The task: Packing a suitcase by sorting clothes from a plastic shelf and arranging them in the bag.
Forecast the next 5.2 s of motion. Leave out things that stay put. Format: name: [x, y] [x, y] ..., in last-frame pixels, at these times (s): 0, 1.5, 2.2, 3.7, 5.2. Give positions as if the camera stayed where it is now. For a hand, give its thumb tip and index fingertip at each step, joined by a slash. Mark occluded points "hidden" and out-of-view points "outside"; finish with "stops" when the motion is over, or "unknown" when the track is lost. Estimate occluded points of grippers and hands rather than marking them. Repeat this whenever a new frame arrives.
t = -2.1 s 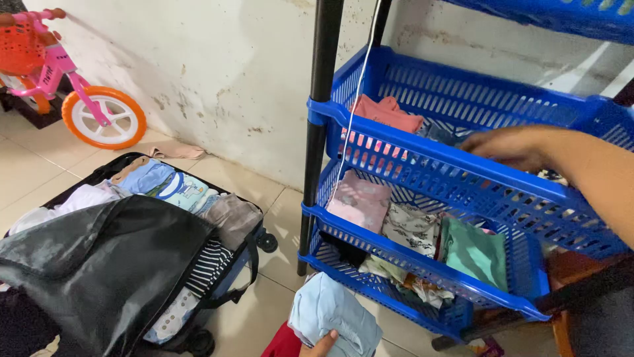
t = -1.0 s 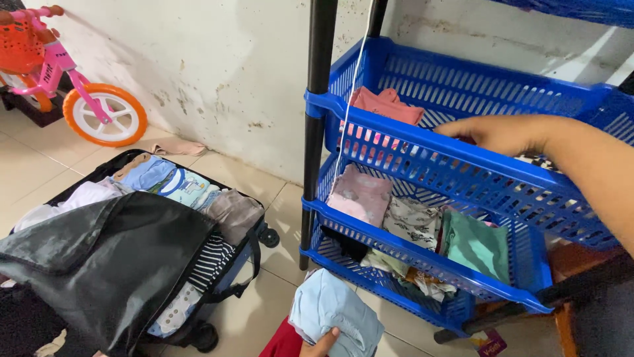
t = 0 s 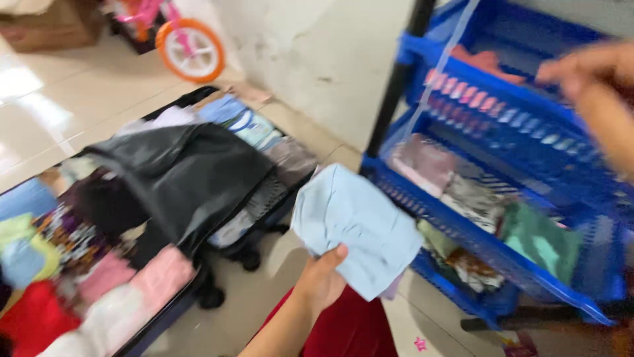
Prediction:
stack of folded clothes with light blue top piece: [357, 230] [384, 274] [599, 119] [372, 237] [557, 77]
blue patterned garment: hidden hidden hidden [605, 98] outside
left hand: [343, 251]/[349, 219] [360, 300]/[370, 257] [567, 147]/[494, 66] [357, 233]/[354, 206] outside/[587, 70]
right hand: [574, 86]/[554, 80] [395, 255]/[398, 177] [604, 99]/[561, 57] [622, 118]/[607, 44] outside/[618, 61]

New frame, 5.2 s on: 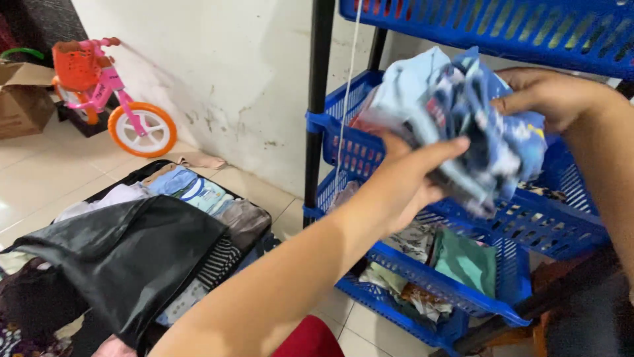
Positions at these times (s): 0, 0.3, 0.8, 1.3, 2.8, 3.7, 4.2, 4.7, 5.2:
stack of folded clothes with light blue top piece: [421, 119] [438, 151] [432, 156] [437, 158] hidden hidden hidden hidden hidden
blue patterned garment: [490, 119] [474, 146] [456, 158] [470, 163] [466, 161] hidden hidden hidden hidden
left hand: [461, 144]/[431, 114] [431, 149]/[432, 148] [393, 182]/[418, 136] [387, 188]/[413, 141] [384, 191]/[407, 141] outside outside outside outside
right hand: [485, 115]/[470, 100] [462, 143]/[448, 146] [441, 167]/[425, 157] [441, 168]/[415, 151] [417, 143]/[405, 135] [350, 224]/[331, 220] outside outside outside

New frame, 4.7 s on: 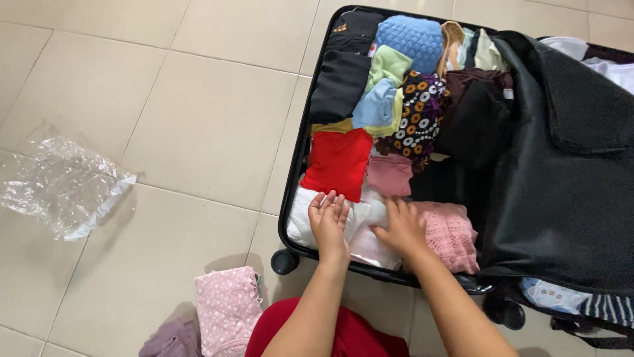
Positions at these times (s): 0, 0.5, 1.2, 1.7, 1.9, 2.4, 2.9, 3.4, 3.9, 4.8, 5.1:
red garment with patterned trim: [338, 164] [338, 163] [337, 162] [286, 205] [232, 210] [220, 219] stops
open black suitcase with clothes: [503, 164] [503, 164] [503, 164] [503, 164] [503, 164] [503, 164] [503, 164] [503, 164] [503, 164] [483, 158] [487, 172]
left hand: [330, 203]/[323, 193] [323, 202]/[315, 193] [303, 200]/[311, 185] [272, 214]/[263, 182] [217, 219]/[200, 195] [238, 221]/[216, 204] [362, 190]/[360, 171] [372, 215]/[364, 205] [373, 211]/[362, 203] [306, 158]/[289, 144] [304, 171]/[295, 175]
right hand: [374, 232]/[388, 197] [344, 166]/[359, 158] [360, 171]/[359, 143] [303, 208]/[309, 170] [241, 214]/[257, 175] [256, 211]/[254, 181] [362, 204]/[368, 192] [381, 177]/[383, 173] [409, 171]/[403, 166] [381, 279]/[372, 261] [388, 301]/[385, 281]

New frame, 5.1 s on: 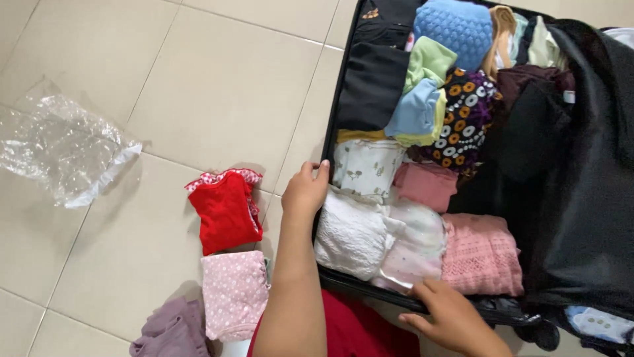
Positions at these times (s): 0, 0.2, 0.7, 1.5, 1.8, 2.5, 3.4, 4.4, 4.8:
open black suitcase with clothes: [550, 174] [587, 189] stops
white textured folded garment: [352, 235] [352, 235] [347, 228] [329, 125] [312, 116] [324, 124] [366, 257] [368, 274] [368, 274]
dusty pink folded pants: hidden hidden [303, 187] [303, 187] [324, 210] [336, 219] hidden hidden hidden
left hand: [326, 165]/[315, 167] [330, 145]/[317, 137] [306, 137]/[295, 121] [334, 151]/[326, 125] [314, 139]/[308, 116] [325, 143]/[309, 116] [349, 225]/[336, 190] outside outside
right hand: [414, 318]/[412, 294] [389, 243]/[396, 221] [363, 254]/[365, 203] [395, 182]/[392, 175] [355, 228]/[367, 195] [401, 265]/[395, 225] outside outside outside

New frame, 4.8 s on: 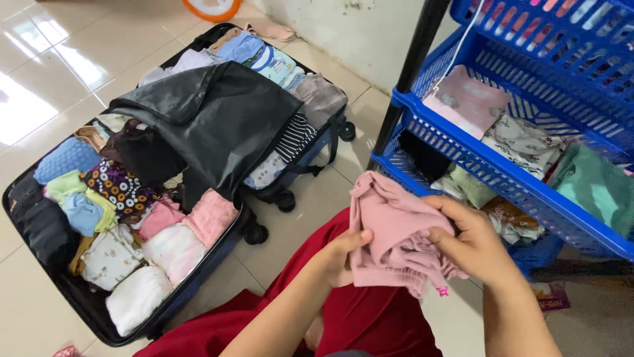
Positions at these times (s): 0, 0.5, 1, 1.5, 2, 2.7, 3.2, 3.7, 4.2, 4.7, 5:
dusty pink folded pants: [398, 236] [375, 241] [383, 246] [413, 171] [408, 157] [405, 164] [414, 169] hidden hidden hidden hidden
white pastel folded garment: [175, 252] [175, 252] [175, 252] [175, 252] [175, 252] [175, 252] [175, 252] [175, 252] [203, 252] [193, 255] [195, 250]
left hand: [367, 234]/[390, 219] [348, 246]/[369, 234] [350, 249]/[364, 227] [368, 228]/[376, 215] [412, 181]/[409, 158] [403, 187]/[400, 167] [409, 199]/[413, 183] [224, 236]/[217, 220] [201, 245]/[194, 236] [173, 248]/[164, 248] [182, 235]/[175, 238]
right hand: [428, 232]/[424, 205] [382, 285]/[370, 232] [414, 245]/[426, 205] [429, 177]/[420, 172] [413, 154]/[397, 156] [411, 174]/[408, 165] [409, 174]/[403, 170] [354, 188]/[347, 178] [220, 257]/[201, 242] [199, 231]/[202, 227] [160, 265]/[158, 261]

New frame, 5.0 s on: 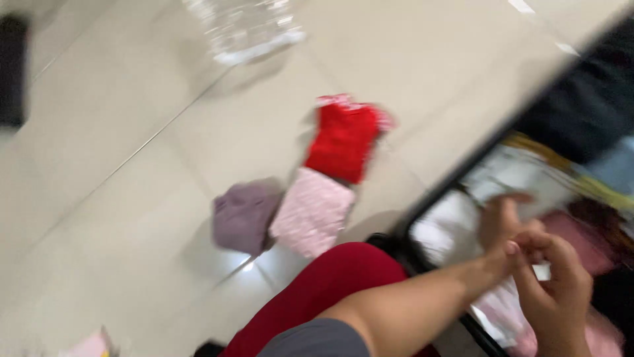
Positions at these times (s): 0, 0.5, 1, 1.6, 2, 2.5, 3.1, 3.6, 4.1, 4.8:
mauve folded garment: [245, 217] [245, 217] [299, 209] outside outside outside outside outside outside hidden
left hand: [539, 224]/[527, 201] [414, 161]/[420, 130] [302, 215]/[290, 183] outside outside outside outside outside outside [522, 337]/[544, 318]
right hand: [512, 246]/[519, 240] [366, 251]/[366, 245] [315, 307]/[305, 293] outside outside outside outside outside outside outside

